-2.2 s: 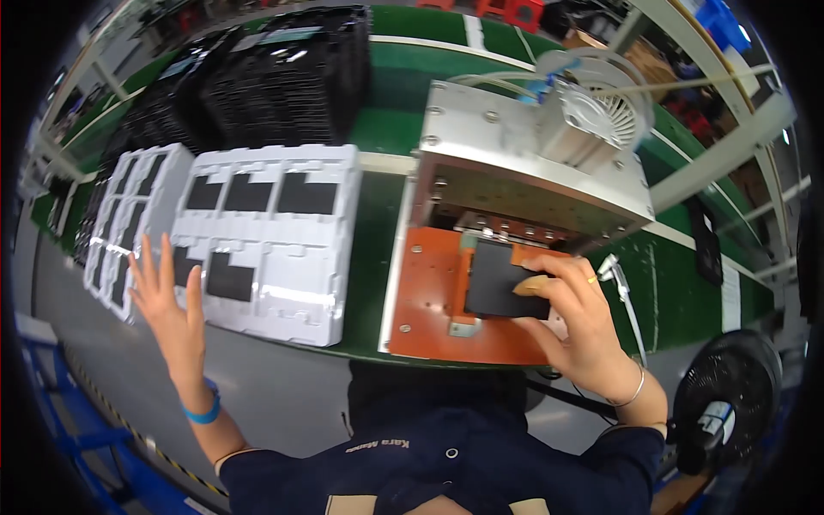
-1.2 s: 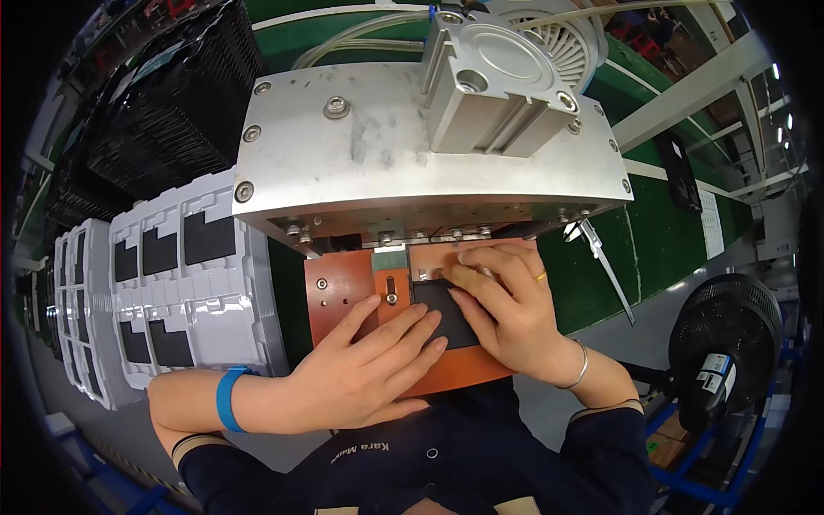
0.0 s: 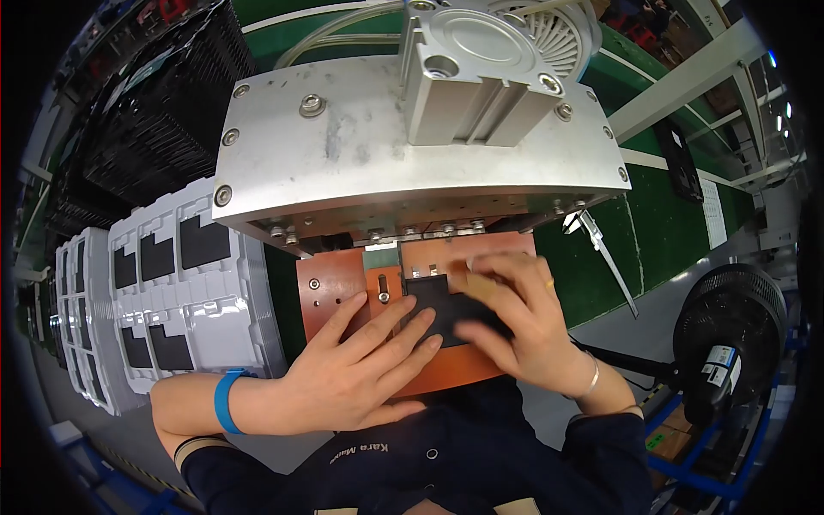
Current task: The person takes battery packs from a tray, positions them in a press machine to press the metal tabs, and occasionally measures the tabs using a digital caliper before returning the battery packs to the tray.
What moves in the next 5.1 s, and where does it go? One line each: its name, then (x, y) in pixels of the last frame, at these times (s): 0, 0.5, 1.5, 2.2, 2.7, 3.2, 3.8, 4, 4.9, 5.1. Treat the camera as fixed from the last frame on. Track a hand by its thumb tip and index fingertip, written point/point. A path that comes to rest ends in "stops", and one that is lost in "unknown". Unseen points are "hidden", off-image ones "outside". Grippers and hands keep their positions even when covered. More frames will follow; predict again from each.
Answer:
black L-shaped battery pack: (444, 310) (436, 280) (440, 290) (436, 280) (492, 288) (518, 283) (493, 396) (469, 424) (376, 334) (390, 324)
left hand: (416, 408)/(430, 341) (414, 391)/(422, 310) (413, 382)/(428, 319) (415, 386)/(429, 318) (423, 394)/(433, 326) (428, 374)/(427, 359) (446, 346)/(447, 389) (461, 388)/(473, 418) (401, 368)/(404, 333) (420, 354)/(417, 317)
right hand: (464, 320)/(459, 284) (458, 315)/(457, 278) (457, 316)/(459, 285) (456, 314)/(458, 282) (509, 298)/(520, 269) (532, 292)/(551, 267) (520, 392)/(541, 391) (512, 437)/(520, 436) (602, 256)/(606, 240) (599, 256)/(607, 241)

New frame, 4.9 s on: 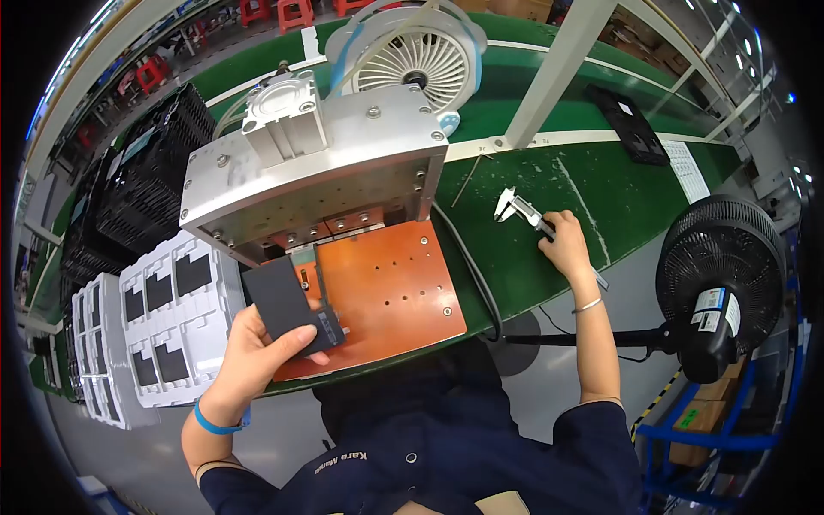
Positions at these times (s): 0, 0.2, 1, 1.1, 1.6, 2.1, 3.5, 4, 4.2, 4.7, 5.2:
black L-shaped battery pack: (291, 306) (297, 298) (300, 321) (300, 320) (299, 319) (301, 319) (291, 304) (292, 306) (290, 308) (231, 317) (193, 357)
digital caliper: (534, 218) (534, 220) (398, 284) (395, 286) (390, 288) (396, 304) (528, 209) stops
left hand: (310, 332)/(317, 309) (319, 317)/(325, 295) (322, 332)/(332, 326) (324, 332)/(335, 325) (325, 332)/(333, 325) (323, 333)/(331, 325) (313, 318)/(322, 300) (319, 323)/(327, 303) (318, 324)/(328, 304) (244, 328)/(251, 300) (200, 387)/(200, 355)
right hand: (549, 236)/(548, 219) (545, 237)/(550, 220) (425, 306)/(425, 259) (425, 306)/(425, 259) (419, 305)/(419, 260) (421, 320)/(421, 278) (524, 219)/(535, 205) (364, 327)/(362, 319) (354, 319)/(359, 324) (379, 292)/(388, 299) (379, 298)/(386, 300)

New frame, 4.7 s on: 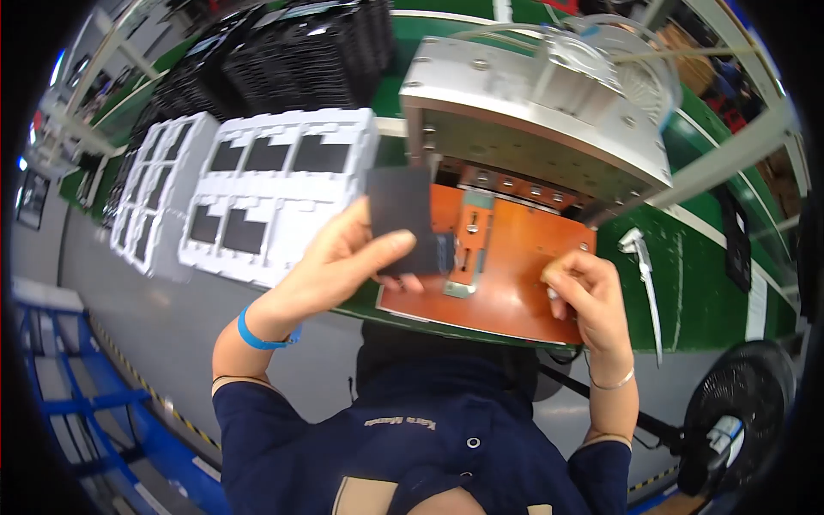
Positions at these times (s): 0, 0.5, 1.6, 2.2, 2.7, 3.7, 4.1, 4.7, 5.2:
black L-shaped battery pack: (404, 221) (288, 239) (294, 244) (294, 244) (297, 237) (178, 139) stops
white plastic tray of battery packs: (268, 191) (268, 191) (268, 191) (260, 191) (249, 185) (148, 183) stops
black L-shaped battery pack: hidden hidden hidden hidden hidden (317, 158) (317, 158) (315, 157) (284, 159)
black L-shaped battery pack: hidden hidden hidden hidden hidden (233, 158) (233, 158) (244, 160) (260, 159)
left hand: (405, 240)/(417, 215) (270, 272)/(290, 239) (208, 169)/(197, 191) (202, 158)/(190, 178) (173, 149)/(180, 154) (140, 227)/(126, 224) (165, 229)/(153, 219) (244, 135)/(241, 137) (259, 121)/(247, 138)
right hand: (547, 273)/(548, 284) (538, 278)/(541, 283) (534, 289)/(539, 293) (534, 292)/(539, 296) (538, 288)/(541, 290) (537, 288)/(545, 292) (535, 293)/(538, 292) (321, 173)/(342, 141) (314, 167)/(300, 139)

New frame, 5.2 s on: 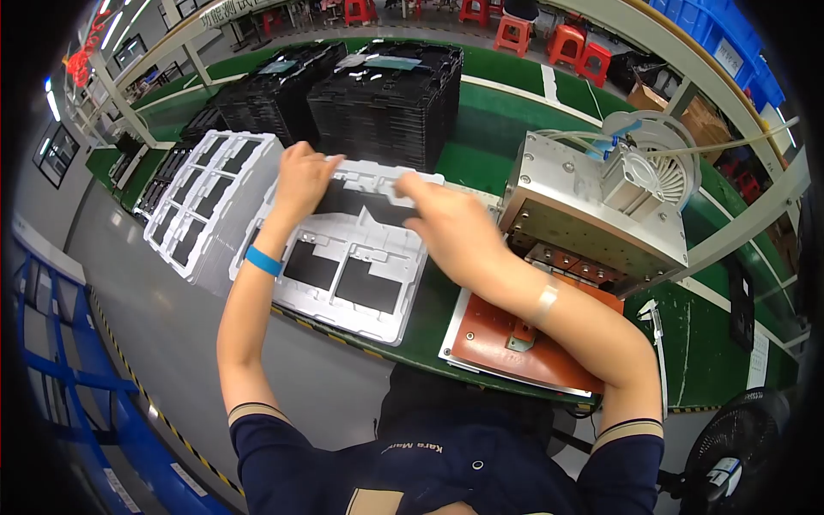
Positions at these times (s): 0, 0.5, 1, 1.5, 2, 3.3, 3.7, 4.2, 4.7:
black L-shaped battery pack: (389, 210) (566, 324) (557, 323) (557, 324) (561, 307) (562, 302) (585, 321) (576, 343) (477, 329)
black L-shaped battery pack: (332, 198) (362, 235) stops
left hand: (342, 162)/(325, 174) (480, 252)/(464, 240) (519, 380)/(543, 340) (516, 379)/(541, 342) (519, 374)/(544, 328) (523, 369)/(549, 325) (518, 371)/(549, 331) (558, 346)/(540, 339) (462, 332)/(435, 335)
right hand: (411, 223)/(405, 195) (575, 333)/(582, 315) (563, 315)/(560, 296) (557, 321)/(552, 295) (564, 341)/(574, 313) (566, 330)/(577, 307) (594, 333)/(606, 316) (587, 359)/(598, 344) (597, 319)/(612, 292)

